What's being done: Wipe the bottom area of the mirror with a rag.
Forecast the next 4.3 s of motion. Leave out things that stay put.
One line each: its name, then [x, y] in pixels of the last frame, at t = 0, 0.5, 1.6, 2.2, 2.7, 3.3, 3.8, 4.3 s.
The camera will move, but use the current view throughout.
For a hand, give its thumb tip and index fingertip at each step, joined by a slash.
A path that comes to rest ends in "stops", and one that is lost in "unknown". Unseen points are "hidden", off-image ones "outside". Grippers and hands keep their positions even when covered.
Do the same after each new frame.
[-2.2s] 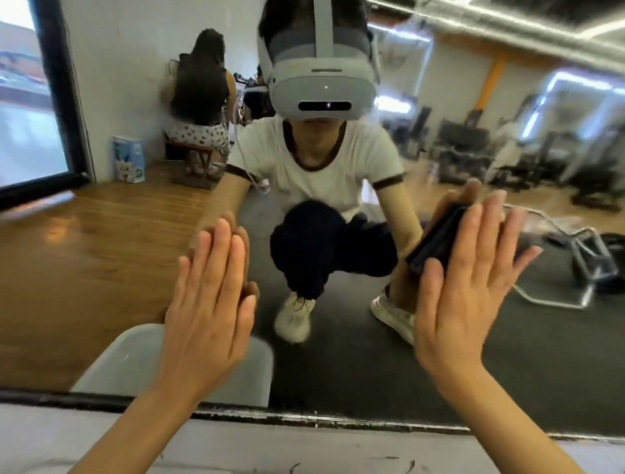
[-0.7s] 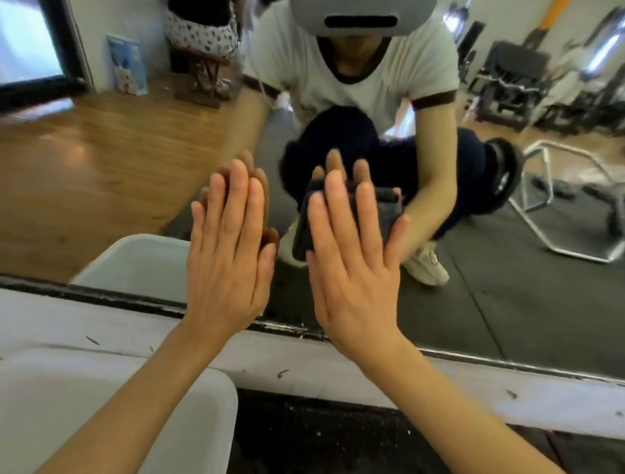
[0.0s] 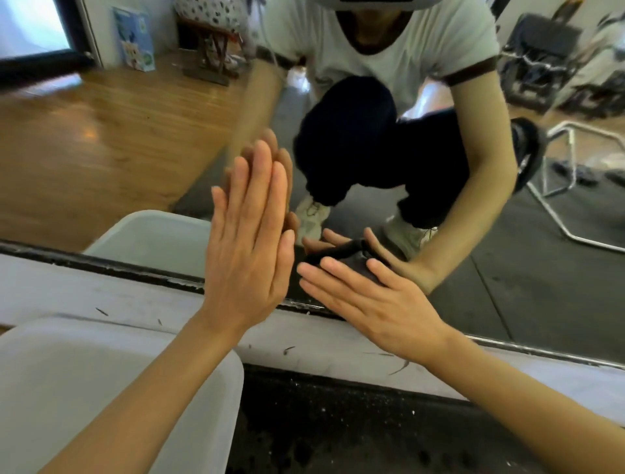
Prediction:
dark gray folded rag: [342, 269] [389, 283] [461, 278] [477, 253] [457, 296] [522, 296] [614, 248] [604, 276]
left hand: [285, 222]/[263, 152] [325, 250]/[305, 191] [415, 254]/[429, 206] [403, 248]/[395, 199] [416, 252]/[391, 200] [499, 265]/[566, 221] [517, 268]/[563, 221] [499, 269]/[563, 219]
right hand: [351, 283]/[308, 269] [397, 303]/[360, 289] [432, 289]/[453, 267] [428, 267]/[480, 238] [444, 314]/[437, 294] [479, 310]/[528, 281] [560, 264]/[621, 218] [541, 288]/outside

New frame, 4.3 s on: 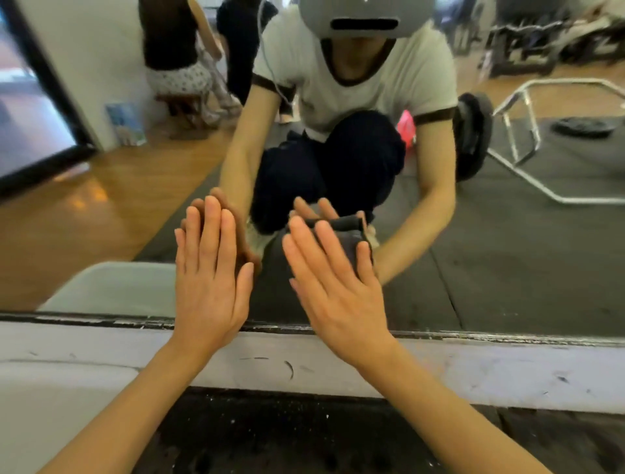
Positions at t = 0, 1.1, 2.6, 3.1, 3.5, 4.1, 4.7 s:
dark gray folded rag: [330, 244] [477, 313] [459, 204] outside [605, 247] [583, 289] outside
left hand: [246, 257]/[220, 204] [331, 260]/[337, 206] [427, 278]/[442, 207] [442, 259]/[462, 195] [511, 251]/[541, 185] [498, 248]/[502, 191] outside
right hand: [302, 266]/[299, 226] [472, 336]/[465, 288] [422, 247]/[429, 194] outside [562, 271]/[596, 236] [589, 313]/[565, 295] outside

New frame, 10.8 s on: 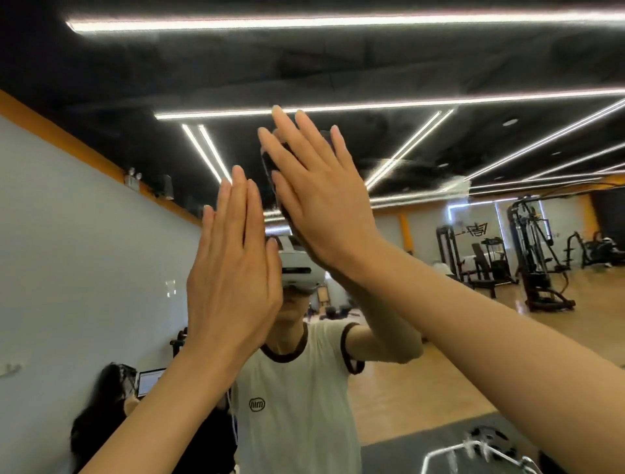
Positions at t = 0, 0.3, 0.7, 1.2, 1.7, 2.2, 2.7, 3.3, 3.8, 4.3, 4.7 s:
dark gray folded rag: [298, 164] [472, 168] [377, 200] [396, 178] [414, 157] [407, 178] [327, 202] [354, 181] [311, 129] [524, 120] [346, 211]
left hand: [270, 233]/[246, 175] [269, 237]/[247, 176] [286, 241]/[269, 179] [246, 234]/[210, 177] [246, 244]/[208, 184] [243, 246]/[209, 185] [291, 249]/[267, 190] [308, 249]/[286, 190] [300, 208]/[280, 147] [301, 256]/[284, 194] [301, 258]/[282, 201]
right hand: [279, 169]/[274, 134] [485, 150]/[492, 119] [366, 201]/[356, 160] [271, 163]/[279, 114] [418, 137]/[432, 103] [401, 166]/[403, 132] [310, 220]/[297, 174] [347, 198]/[335, 156] [297, 114]/[290, 68] [539, 108]/[534, 85] [317, 229]/[311, 182]

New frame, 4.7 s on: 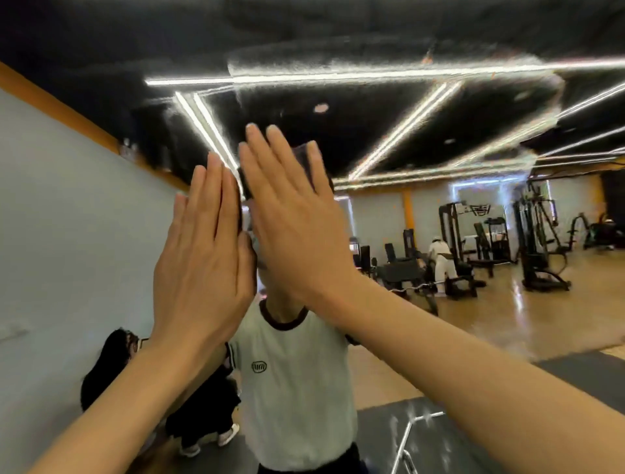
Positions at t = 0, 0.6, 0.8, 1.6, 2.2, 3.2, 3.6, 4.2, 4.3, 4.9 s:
dark gray folded rag: [293, 174] [295, 212] [360, 229] [430, 261] [532, 265] [545, 201] [439, 197] [486, 167] [490, 169] [517, 142]
left hand: [241, 222]/[220, 160] [238, 224]/[218, 162] [235, 226]/[214, 163] [236, 228]/[220, 164] [297, 234]/[275, 175] [373, 224]/[365, 165] [378, 223]/[355, 167] [438, 198]/[425, 142] stops
right hand: [258, 192]/[255, 141] [275, 223]/[281, 172] [359, 226]/[361, 178] [431, 258]/[457, 217] [537, 257]/[565, 221] [546, 205]/[544, 157] [416, 225]/[400, 170] [462, 179]/[459, 139] [486, 172]/[477, 134] [521, 140]/[508, 108]

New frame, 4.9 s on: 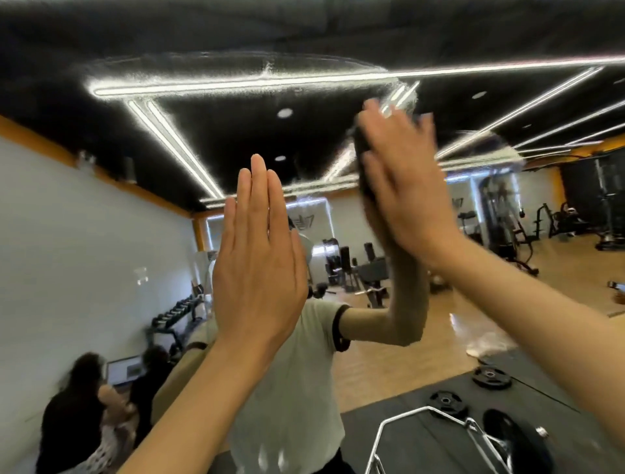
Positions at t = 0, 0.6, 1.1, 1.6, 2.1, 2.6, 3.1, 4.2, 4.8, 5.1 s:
dark gray folded rag: [376, 156] [379, 130] [323, 147] [399, 153] [475, 178] [318, 173] [236, 229] [520, 231] [605, 198] [434, 217]
left hand: [285, 223]/[261, 165] [288, 224]/[264, 165] [295, 226]/[276, 168] [247, 261]/[218, 205] [246, 263]/[216, 205] [179, 278]/[132, 224] [178, 278]/[128, 223] [360, 262]/[344, 205] [379, 248]/[361, 196] [385, 249]/[364, 196]
right hand: [376, 155]/[364, 121] [387, 118]/[379, 83] [337, 150]/[335, 100] [405, 150]/[391, 114] [487, 175]/[498, 135] [300, 194]/[282, 147] [231, 252]/[204, 201] [529, 225]/[538, 188] [620, 188]/[620, 157] [409, 241]/[398, 200]

